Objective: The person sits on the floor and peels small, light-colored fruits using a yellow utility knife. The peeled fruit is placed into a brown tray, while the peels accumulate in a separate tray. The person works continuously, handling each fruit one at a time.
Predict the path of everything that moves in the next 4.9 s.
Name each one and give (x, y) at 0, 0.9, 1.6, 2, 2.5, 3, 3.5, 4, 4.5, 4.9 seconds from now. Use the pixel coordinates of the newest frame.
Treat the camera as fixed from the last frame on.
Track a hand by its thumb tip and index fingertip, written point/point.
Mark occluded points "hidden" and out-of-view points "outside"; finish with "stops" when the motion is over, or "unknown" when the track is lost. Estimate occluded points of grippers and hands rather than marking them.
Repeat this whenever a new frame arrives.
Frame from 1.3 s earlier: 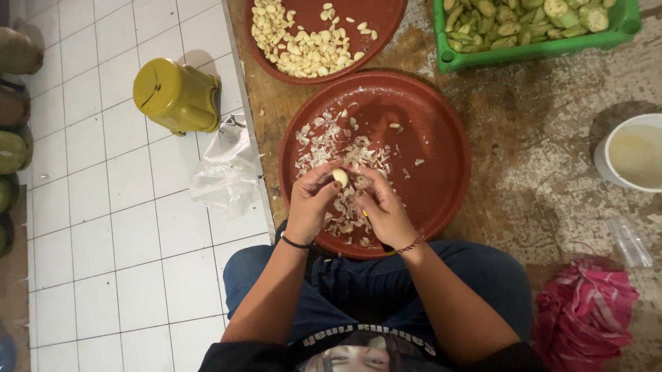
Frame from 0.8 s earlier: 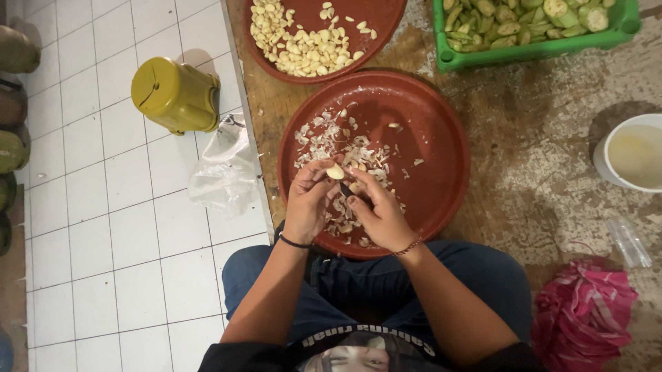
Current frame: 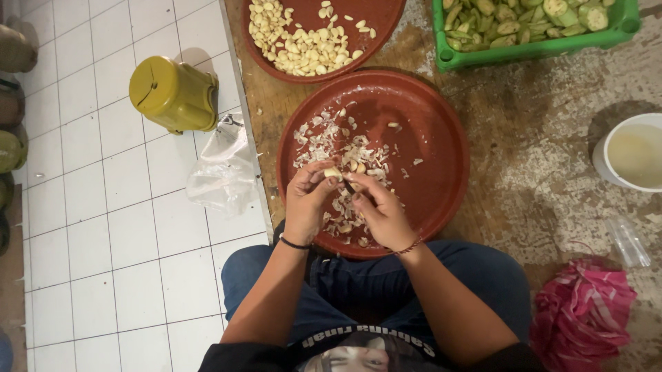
yellow and black utility knife: (352, 191) (346, 195) (346, 192) (349, 191) (351, 192) (349, 192) (381, 215) (381, 213) (380, 215) (377, 217)
pale garlic clove: (333, 174) (330, 173) (330, 174) (331, 173) (331, 172) (334, 172) (326, 169) (317, 166) (309, 68) hidden
left hand: (334, 180)/(331, 165) (323, 179)/(329, 160) (328, 179)/(330, 159) (327, 177)/(330, 158) (326, 179)/(329, 160) (329, 178)/(332, 160) (321, 174)/(325, 157) (311, 164)/(314, 157) (304, 65)/(304, 61) (348, 106)/(345, 95)
right hand: (354, 197)/(348, 175) (347, 201)/(344, 176) (347, 199)/(344, 175) (350, 196)/(345, 175) (352, 198)/(350, 176) (350, 199)/(346, 177) (384, 176)/(378, 160) (377, 184)/(377, 166) (377, 183)/(371, 172) (373, 186)/(367, 176)

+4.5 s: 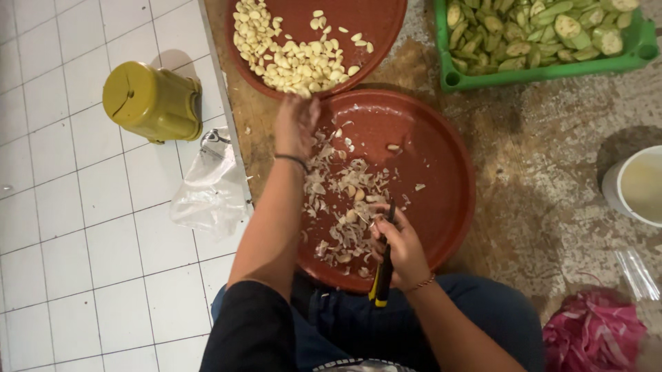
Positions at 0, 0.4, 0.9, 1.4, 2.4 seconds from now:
yellow and black utility knife: (385, 258) (382, 261) (383, 258) (378, 273) (311, 319)
small unpeeled garlic clove: hidden hidden hidden (319, 260) (294, 305)
left hand: (298, 91)/(297, 84) (345, 132)/(342, 120) (344, 140)/(343, 132) (314, 264)/(320, 257) (291, 309)/(296, 302)
right hand: (380, 223)/(373, 209) (376, 227)/(369, 215) (377, 221)/(370, 208) (346, 231)/(340, 220) (297, 329)/(302, 311)

